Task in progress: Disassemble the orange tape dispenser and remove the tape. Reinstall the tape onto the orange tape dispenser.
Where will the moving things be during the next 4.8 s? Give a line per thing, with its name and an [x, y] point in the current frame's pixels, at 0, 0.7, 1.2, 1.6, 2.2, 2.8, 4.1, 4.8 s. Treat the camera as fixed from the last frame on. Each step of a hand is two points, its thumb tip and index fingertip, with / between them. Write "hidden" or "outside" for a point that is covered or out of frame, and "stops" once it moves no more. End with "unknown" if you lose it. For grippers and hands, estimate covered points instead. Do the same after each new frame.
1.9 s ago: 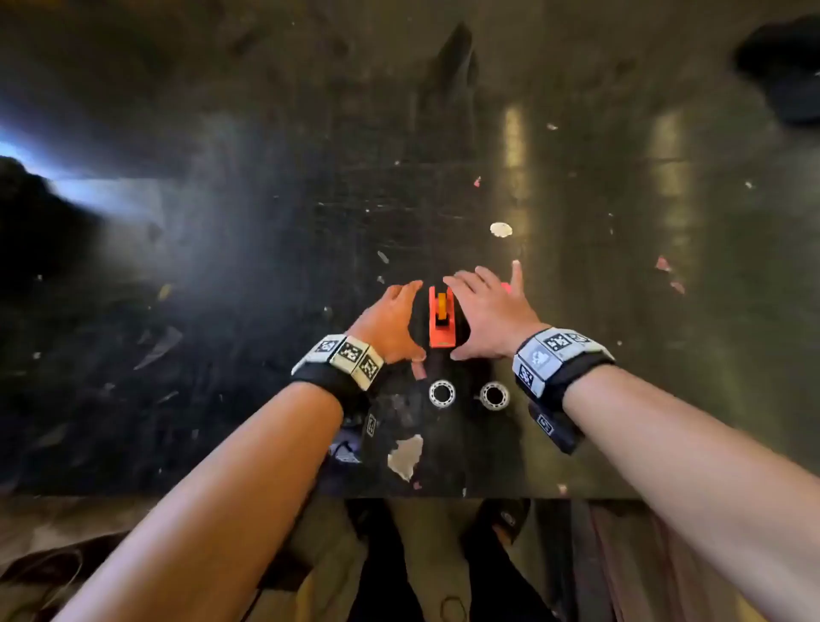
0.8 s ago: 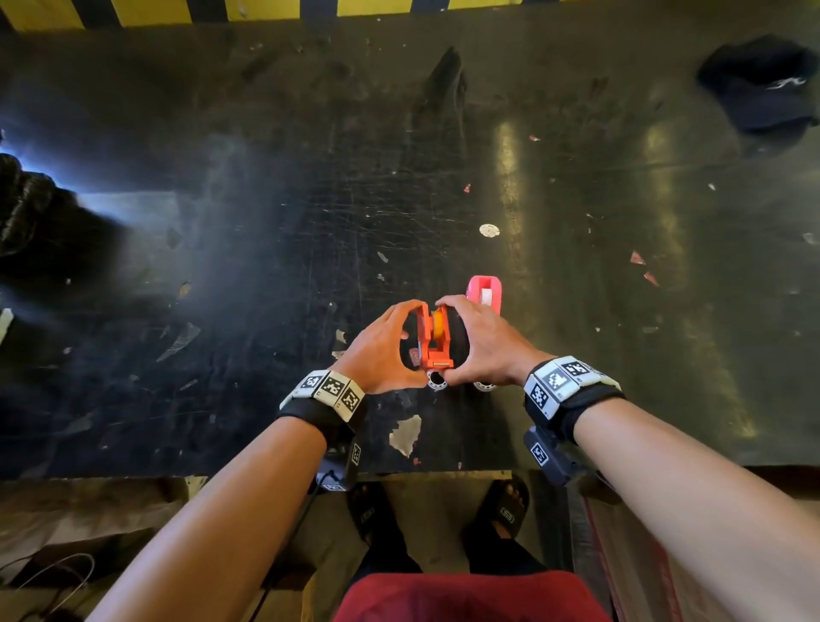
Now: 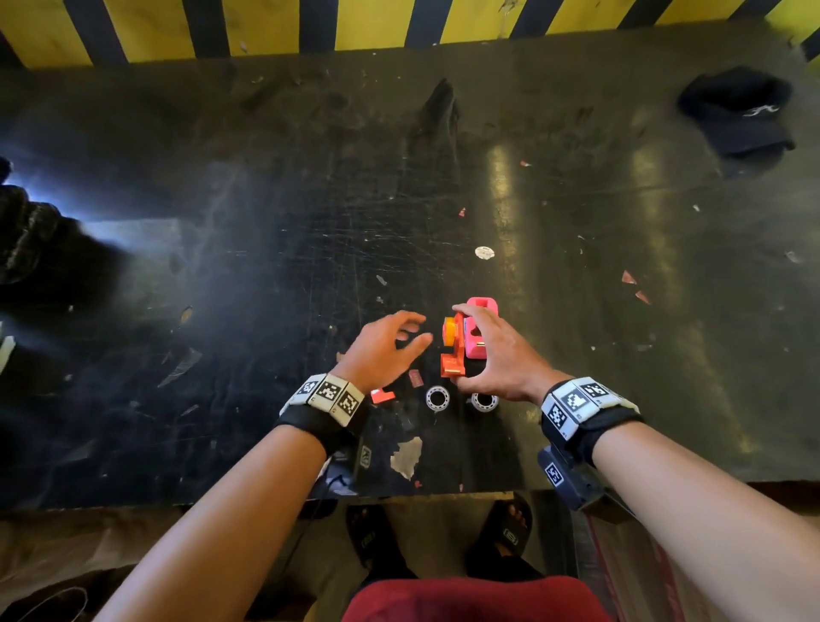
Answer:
orange tape dispenser body: [455, 349] [474, 343] [477, 347] [481, 353] [473, 351] [464, 361] [470, 370] [468, 357]
yellow tape roll: [450, 331] [414, 368] [412, 373] [411, 378] [409, 384] stops
white tape roll: [437, 399] [437, 399] [437, 399] [438, 400] [456, 340] [453, 344] [461, 351] [462, 337]
left hand: [429, 340]/[421, 314] [423, 381]/[426, 359] [424, 407]/[443, 369] [448, 410]/[441, 377] [454, 337]/[453, 330] [447, 333]/[454, 338] [459, 345]/[458, 339] [392, 351]/[375, 326]
right hand: [452, 380]/[456, 308] [471, 378]/[477, 306] [475, 378]/[484, 305] [480, 385]/[489, 310] [469, 387]/[472, 308] [459, 393]/[460, 313] [460, 398]/[465, 334] [462, 386]/[467, 325]

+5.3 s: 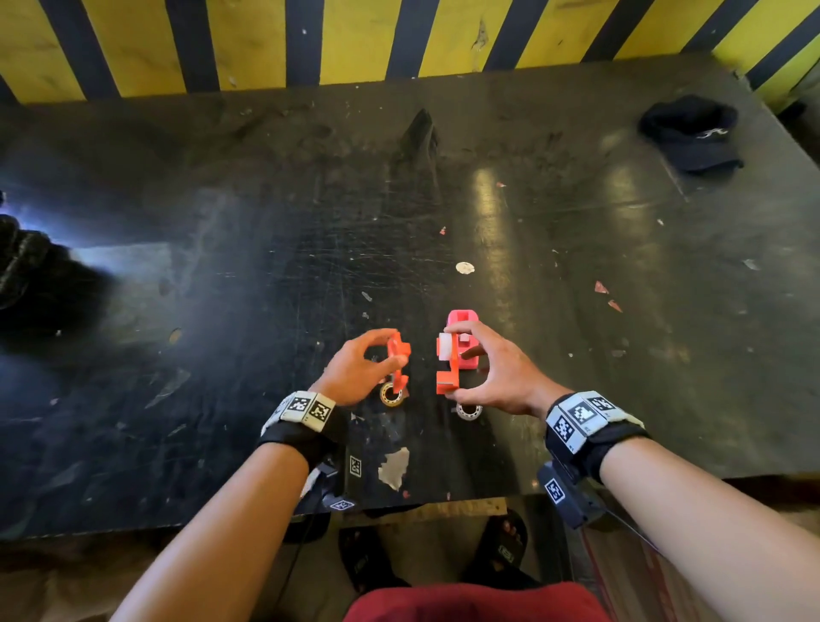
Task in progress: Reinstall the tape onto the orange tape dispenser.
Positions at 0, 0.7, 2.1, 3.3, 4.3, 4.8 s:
orange dispenser side cover: [398, 362] [439, 352] [436, 362] [437, 365] [437, 353] [438, 351]
left hand: [405, 359]/[397, 335] [437, 348]/[438, 318] [450, 359]/[446, 332] [449, 368]/[446, 366] [446, 389]/[443, 381] [444, 401]/[446, 394]

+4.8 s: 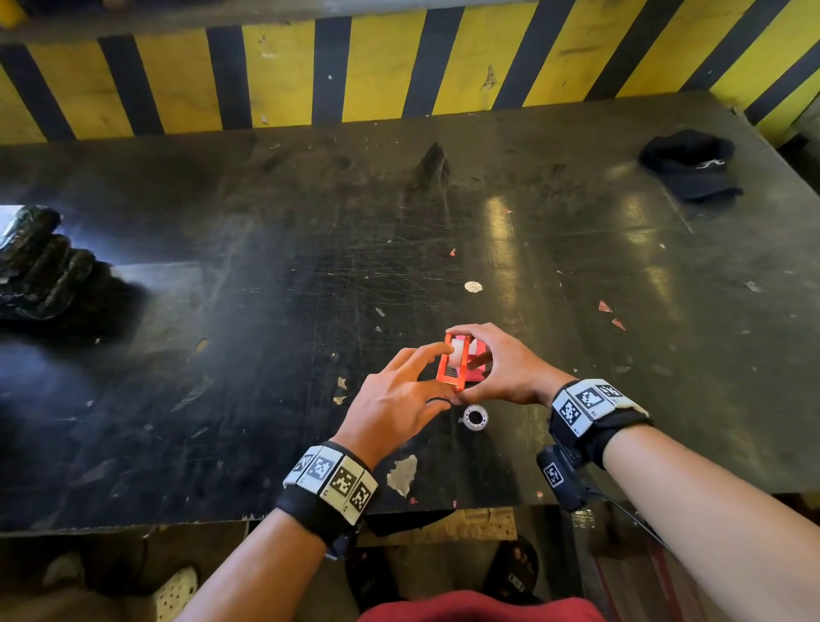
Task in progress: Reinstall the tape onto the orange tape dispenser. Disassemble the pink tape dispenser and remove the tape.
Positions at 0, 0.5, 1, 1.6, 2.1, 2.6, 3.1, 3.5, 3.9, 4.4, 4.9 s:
orange tape dispenser body: [456, 364] [454, 364] [454, 366] [447, 356] [440, 341] [435, 343] [441, 340] stops
orange dispenser side cover: [445, 358] [442, 359] [440, 358] [437, 346] [433, 331] [429, 333] [437, 332] stops
white tape roll: [456, 350] [451, 350] [451, 355] [446, 350] [440, 338] [432, 340] stops
white tape roll: hidden hidden hidden hidden [471, 345] [476, 342] [473, 333] [470, 329] [465, 329] [444, 334] [448, 340]
small clear tape spindle: hidden hidden hidden hidden hidden hidden hidden hidden hidden [434, 336] [454, 342]
left hand: [450, 402]/[452, 397] [432, 381]/[437, 341] [447, 405]/[443, 329] [446, 395]/[443, 334] [439, 374]/[436, 322] [434, 380]/[427, 317] [452, 335]/[449, 306] [470, 346]/[471, 318] [464, 342]/[466, 319] [442, 348]/[445, 325] [449, 355]/[451, 336]
right hand: [454, 400]/[449, 335] [455, 400]/[453, 312] [455, 407]/[453, 320] [462, 391]/[450, 317] [477, 385]/[471, 318] [482, 382]/[475, 322] [474, 376]/[475, 309] [474, 380]/[471, 303] [473, 386]/[469, 313] [479, 377]/[474, 316] [457, 343]/[457, 341]

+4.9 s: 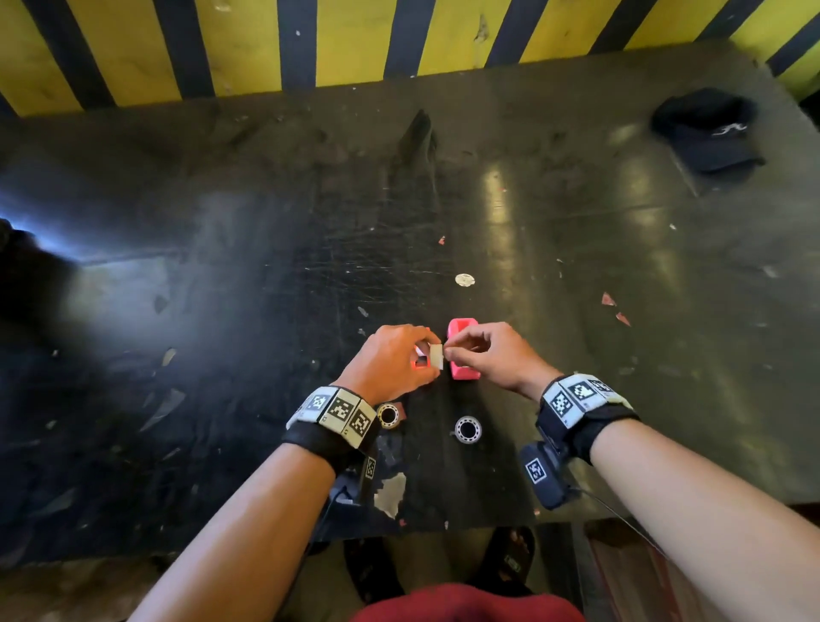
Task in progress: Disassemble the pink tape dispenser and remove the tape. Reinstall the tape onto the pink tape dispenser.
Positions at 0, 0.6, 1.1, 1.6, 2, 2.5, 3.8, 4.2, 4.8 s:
white tape roll: [468, 430] [468, 430] [468, 430] [474, 428] [476, 377] [472, 380] [452, 358] [458, 355] [464, 338]
white tape roll: [436, 357] [437, 377] [441, 442] stops
small clear tape spindle: [442, 355] [458, 368] [474, 382] [489, 386] [489, 379] [479, 381] [449, 358] hidden hidden
left hand: [437, 372]/[439, 349] [436, 392]/[433, 371] [446, 447]/[435, 419] [478, 434]/[477, 406] [476, 385]/[472, 365] [470, 386]/[469, 368] [448, 361]/[449, 346] [453, 358]/[454, 345] [460, 341]/[462, 320]
right hand: [447, 356]/[446, 352] [464, 366]/[467, 372] [481, 380]/[484, 387] [496, 384]/[496, 388] [496, 376]/[494, 382] [479, 376]/[478, 380] [468, 391]/[463, 315] [464, 404]/[457, 327] [464, 401]/[464, 312]

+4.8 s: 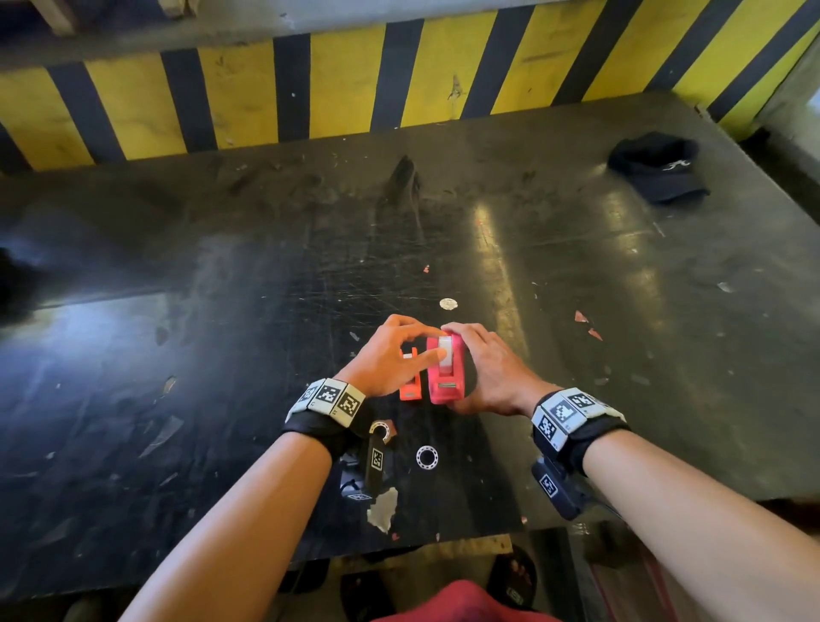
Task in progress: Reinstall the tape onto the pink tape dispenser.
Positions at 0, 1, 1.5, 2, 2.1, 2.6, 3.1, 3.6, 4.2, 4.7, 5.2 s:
yellow tape roll: [381, 431] [381, 431] [381, 431] [381, 431] [381, 431] [381, 431] [381, 431] [381, 431] [380, 430] [371, 416] [339, 400]
white tape roll: [427, 457] [427, 457] [427, 457] [427, 457] [427, 457] [427, 457] [427, 457] [427, 457] [427, 457] [427, 457] [393, 413]
left hand: [441, 353]/[442, 335] [433, 340]/[424, 338] [442, 368]/[441, 360] [441, 376]/[444, 374] [443, 377]/[444, 375] [439, 385]/[443, 384] [440, 395]/[439, 392] [395, 379]/[411, 367] [387, 448]/[389, 406] [379, 426]/[377, 405] [348, 412]/[347, 390]
right hand: [447, 410]/[445, 328] [444, 410]/[444, 342] [443, 415]/[442, 347] [446, 412]/[446, 347] [444, 412]/[446, 347] [440, 413]/[444, 348] [442, 411]/[443, 349] [461, 402]/[457, 343] [453, 406]/[446, 352] [420, 420]/[427, 386] [386, 428]/[387, 412]

